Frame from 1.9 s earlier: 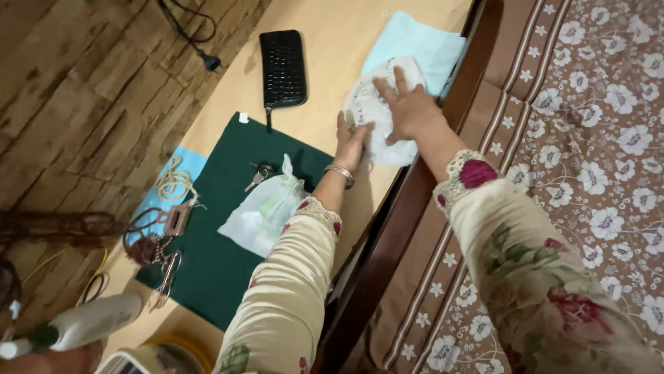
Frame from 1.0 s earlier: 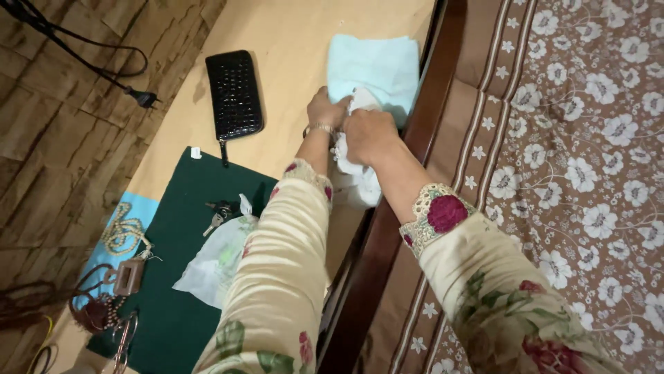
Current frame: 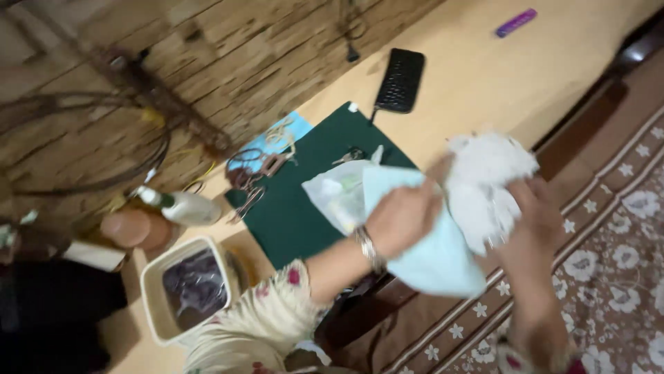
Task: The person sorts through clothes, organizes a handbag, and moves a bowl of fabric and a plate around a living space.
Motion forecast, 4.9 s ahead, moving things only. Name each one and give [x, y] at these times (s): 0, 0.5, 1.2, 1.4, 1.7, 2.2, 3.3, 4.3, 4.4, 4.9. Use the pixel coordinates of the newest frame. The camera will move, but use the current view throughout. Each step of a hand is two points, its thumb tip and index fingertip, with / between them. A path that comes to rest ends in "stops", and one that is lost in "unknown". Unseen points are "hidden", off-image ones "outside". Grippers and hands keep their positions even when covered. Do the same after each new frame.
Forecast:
white cloth: [488, 189] [410, 323] outside outside outside outside stops
light blue folded cloth: [423, 239] outside outside outside outside outside stops
left hand: [435, 197]/[436, 150] outside/[328, 319] outside outside outside outside outside [208, 324]/[188, 317] [209, 323]/[198, 311] [167, 326]/[166, 317]
right hand: [483, 209]/[499, 184] outside/[357, 336] outside outside outside outside outside [257, 308]/[265, 285] [256, 302]/[263, 280] [258, 268]/[259, 266]

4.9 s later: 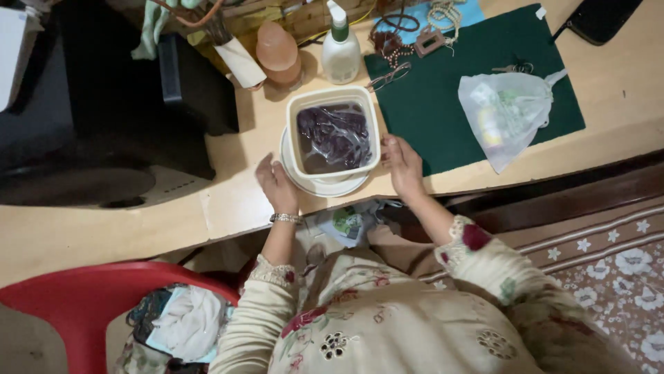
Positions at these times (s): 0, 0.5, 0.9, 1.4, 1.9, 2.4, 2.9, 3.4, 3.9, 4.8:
cream square tub with soaking dark fabric: [333, 133] [337, 134] [343, 163] [431, 295] outside outside outside outside outside outside
left hand: [279, 161]/[273, 153] [308, 163]/[307, 141] [304, 184]/[304, 158] [357, 284]/[362, 276] outside outside outside outside outside outside
right hand: [390, 139]/[384, 138] [374, 161]/[372, 151] [374, 203]/[379, 187] [451, 355]/[453, 339] outside outside outside outside outside outside

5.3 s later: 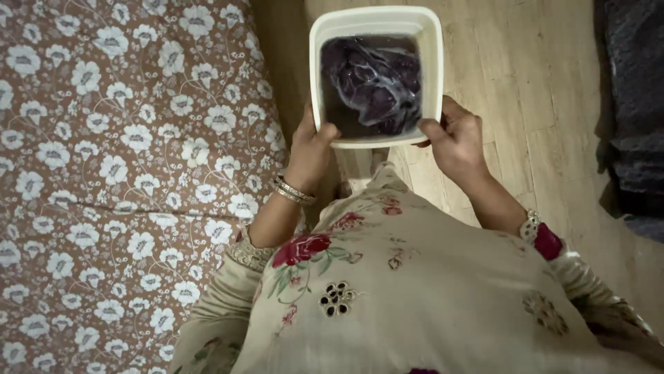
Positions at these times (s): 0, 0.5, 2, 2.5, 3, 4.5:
cream square tub with soaking dark fabric: [376, 77] [421, 9] outside outside outside outside
left hand: [332, 128]/[314, 96] [372, 66]/[361, 40] outside outside outside outside
right hand: [426, 119]/[420, 107] [467, 48]/[463, 43] outside outside outside outside

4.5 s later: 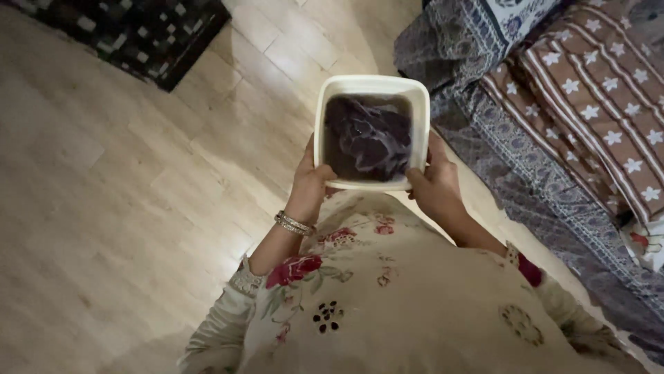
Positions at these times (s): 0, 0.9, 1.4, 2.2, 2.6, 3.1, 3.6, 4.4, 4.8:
cream square tub with soaking dark fabric: [371, 133] outside outside outside outside outside outside outside outside
left hand: [330, 170]/[320, 127] outside outside outside outside outside outside outside outside
right hand: [413, 166]/[421, 126] outside outside outside outside outside outside outside outside

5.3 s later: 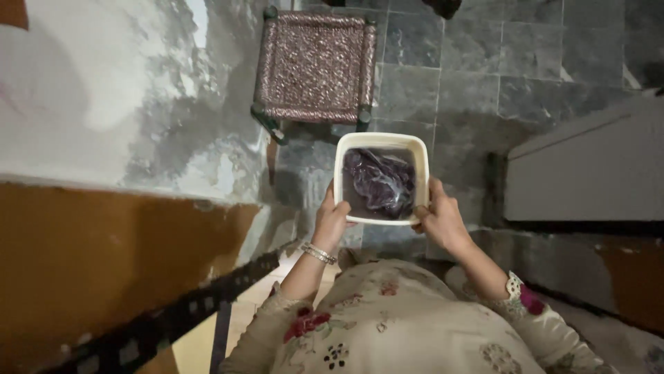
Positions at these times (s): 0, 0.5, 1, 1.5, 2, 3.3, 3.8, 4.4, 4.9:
cream square tub with soaking dark fabric: [381, 179] [344, 116] [332, 76] [328, 73] [325, 68] [325, 68] [325, 68] [325, 68] hidden
left hand: [346, 207]/[338, 177] [314, 141]/[314, 130] [307, 101]/[302, 93] [308, 89]/[300, 83] [337, 114]/[332, 88] [408, 239]/[415, 216] [486, 313]/[502, 290] [487, 373]/[519, 371] outside
right hand: [418, 206]/[425, 179] [379, 137]/[385, 112] [355, 86]/[360, 65] [348, 84]/[354, 66] [351, 113]/[359, 96] [412, 247]/[426, 219] [482, 323]/[514, 300] outside outside

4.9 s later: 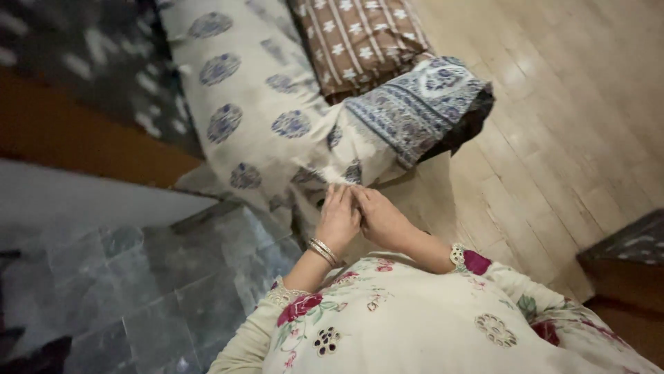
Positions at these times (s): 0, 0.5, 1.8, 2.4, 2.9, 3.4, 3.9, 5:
left hand: [356, 209]/[350, 187] [472, 173]/[467, 153] [587, 52]/[585, 30] outside outside outside outside outside
right hand: [362, 218]/[353, 187] [481, 177]/[481, 150] [600, 47]/[602, 20] outside outside outside outside outside

